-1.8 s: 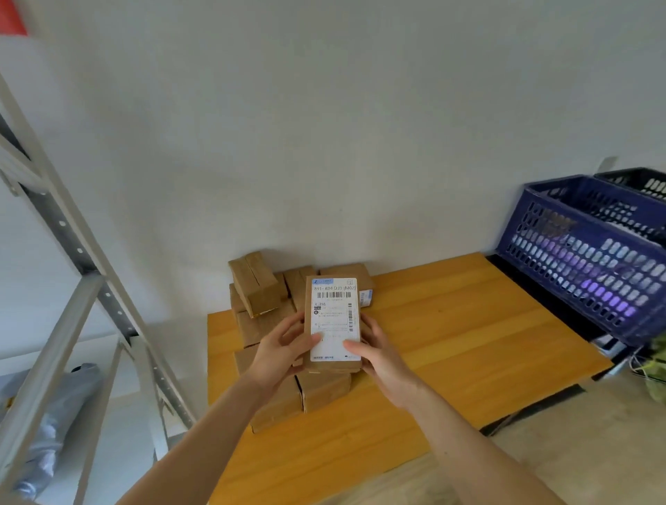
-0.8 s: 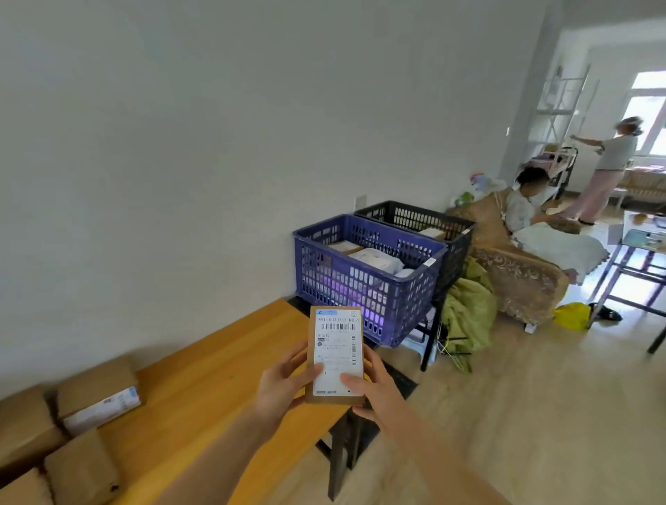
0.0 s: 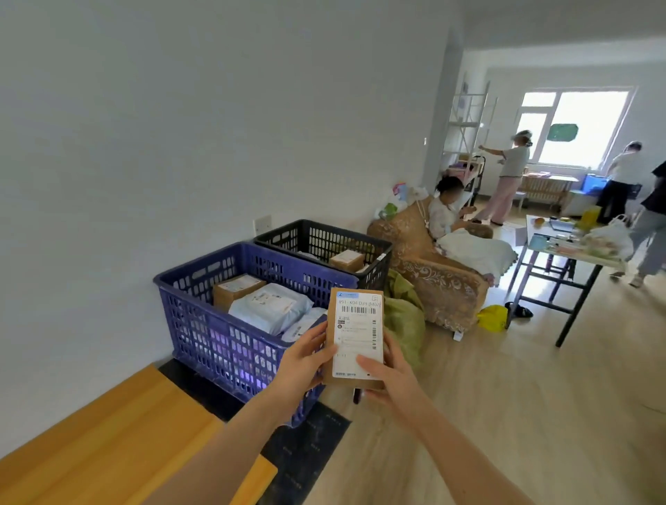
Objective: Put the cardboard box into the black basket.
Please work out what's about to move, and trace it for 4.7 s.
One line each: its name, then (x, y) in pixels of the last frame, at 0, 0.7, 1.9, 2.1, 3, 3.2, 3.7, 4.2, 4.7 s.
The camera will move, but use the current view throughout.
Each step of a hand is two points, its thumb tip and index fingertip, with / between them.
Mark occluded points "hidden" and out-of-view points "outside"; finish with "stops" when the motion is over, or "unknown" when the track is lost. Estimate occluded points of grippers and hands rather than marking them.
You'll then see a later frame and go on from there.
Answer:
small cardboard box with white and blue label: (356, 336) (388, 247) (349, 208) (342, 215) (334, 243) (333, 244) (334, 247) (340, 241) (340, 241)
left hand: (335, 345)/(332, 322) (379, 251)/(374, 238) (339, 207)/(329, 205) (328, 217)/(321, 218) (331, 254)/(314, 247) (330, 256)/(313, 248) (329, 257)/(318, 250) (330, 250)/(319, 244) (302, 247)/(288, 242)
right hand: (353, 359)/(372, 330) (389, 257)/(398, 244) (358, 215)/(356, 207) (349, 219)/(345, 213) (330, 242)/(321, 238) (331, 247)/(321, 240) (333, 253)/(324, 243) (330, 243)/(319, 236) (305, 240)/(292, 235)

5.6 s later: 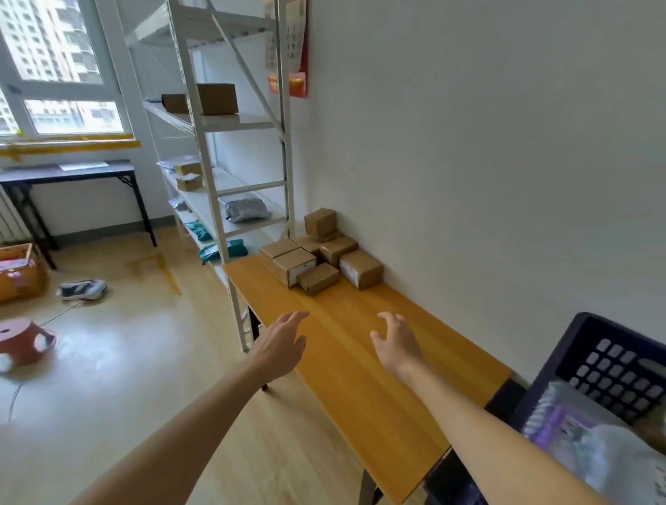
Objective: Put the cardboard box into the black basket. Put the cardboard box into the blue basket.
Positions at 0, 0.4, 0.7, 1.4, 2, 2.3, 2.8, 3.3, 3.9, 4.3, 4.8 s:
flat taped cardboard box with white and red label: (318, 278) (318, 278) (318, 278) (318, 278) (318, 278) (320, 278) (331, 275) (335, 256) (333, 263) (350, 264) (361, 270)
left hand: (306, 332)/(308, 306) (294, 288)/(296, 272) (295, 280)/(296, 268) (305, 276)/(311, 270) (305, 277)/(313, 270) (301, 277)/(311, 270) (314, 270)/(324, 269) (327, 250)/(327, 249) (321, 256)/(319, 255) (330, 255)/(336, 246) (340, 260)/(351, 254)
right hand: (373, 327)/(379, 313) (345, 291)/(350, 283) (334, 286)/(338, 281) (321, 283)/(326, 285) (317, 279)/(318, 284) (315, 279)/(317, 288) (322, 274)/(329, 283) (314, 265)/(329, 257) (329, 262)/(342, 259) (345, 266)/(360, 259) (352, 271)/(370, 262)

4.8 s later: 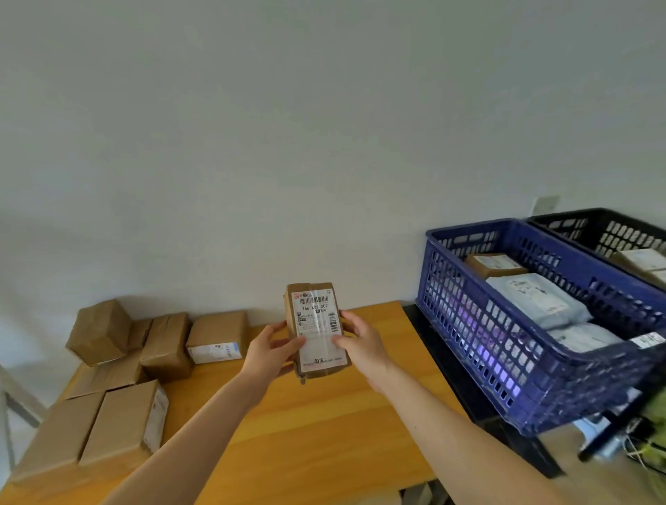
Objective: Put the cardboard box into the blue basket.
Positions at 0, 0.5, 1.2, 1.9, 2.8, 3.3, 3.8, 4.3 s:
flat taped cardboard box with white and red label: (316, 329) (387, 361) (615, 396) outside (607, 298) (593, 323) (585, 331) (557, 327)
left hand: (304, 340)/(290, 323) (370, 370)/(358, 344) (607, 399)/(561, 347) outside/(660, 303) (592, 297)/(558, 290) (577, 325)/(569, 329) (571, 333)/(547, 323) (529, 307)/(527, 305)
right hand: (334, 338)/(334, 311) (404, 377)/(408, 346) (645, 415)/(641, 378) outside (643, 303)/(631, 288) (611, 321)/(590, 299) (608, 330)/(583, 314) (585, 337)/(567, 337)

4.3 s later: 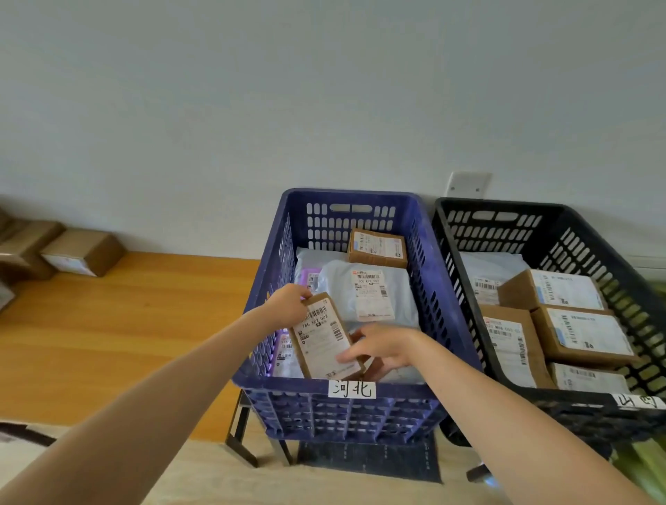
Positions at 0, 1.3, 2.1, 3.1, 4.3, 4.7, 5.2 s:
flat taped cardboard box with white and red label: (324, 339) (288, 349) stops
left hand: (301, 306)/(315, 303) (283, 318)/(303, 294) (50, 269)/(55, 248) outside outside outside outside
right hand: (338, 361)/(336, 354) (317, 341)/(319, 327) (132, 266)/(146, 249) outside outside outside outside

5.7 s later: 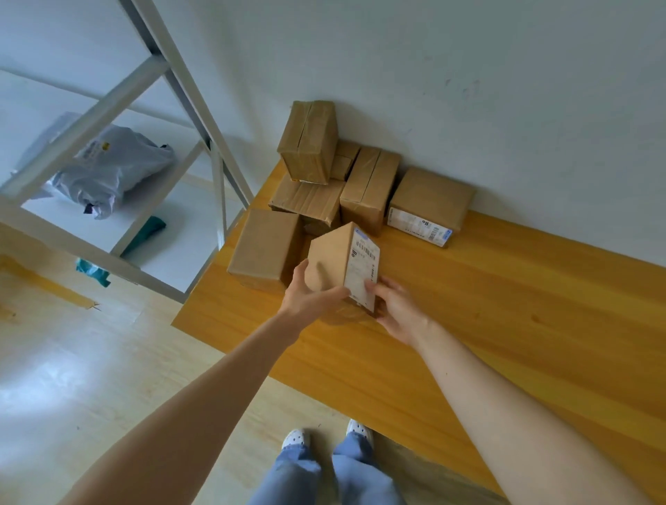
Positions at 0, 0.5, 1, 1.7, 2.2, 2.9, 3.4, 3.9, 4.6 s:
thick cardboard box with white and blue label: (342, 271) (346, 264) (317, 310) outside outside hidden hidden outside outside
left hand: (350, 290)/(309, 257) (323, 301)/(313, 262) (269, 344)/(279, 292) outside outside unknown
right hand: (363, 284)/(363, 276) (350, 297)/(375, 258) (307, 358)/(345, 303) outside outside unknown

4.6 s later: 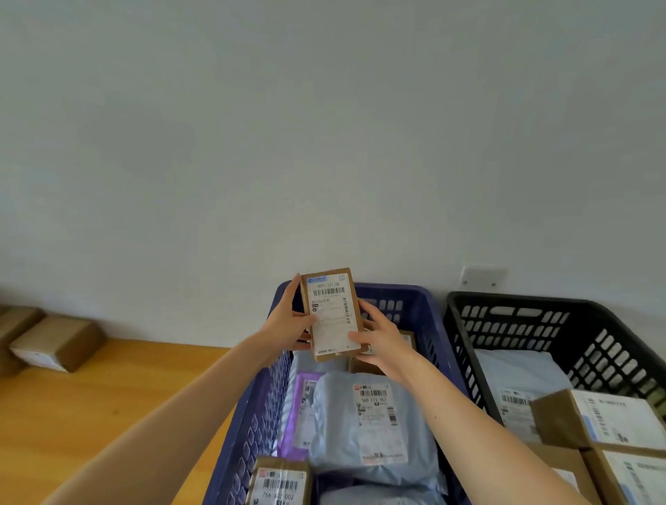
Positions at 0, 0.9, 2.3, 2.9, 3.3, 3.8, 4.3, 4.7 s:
thick cardboard box with white and blue label: (333, 313) (330, 325) (319, 337) (315, 343) (313, 339) (312, 352) stops
left hand: (316, 318)/(301, 275) (304, 325)/(298, 306) (301, 345)/(307, 334) (305, 365)/(316, 342) (309, 356)/(317, 337) (273, 351)/(276, 330) (107, 454)/(115, 422) outside
right hand: (346, 337)/(351, 301) (357, 326)/(364, 309) (343, 347)/(334, 321) (339, 357)/(331, 329) (352, 354)/(348, 327) (325, 368)/(324, 336) (205, 442)/(202, 405) (70, 448)/(71, 414)

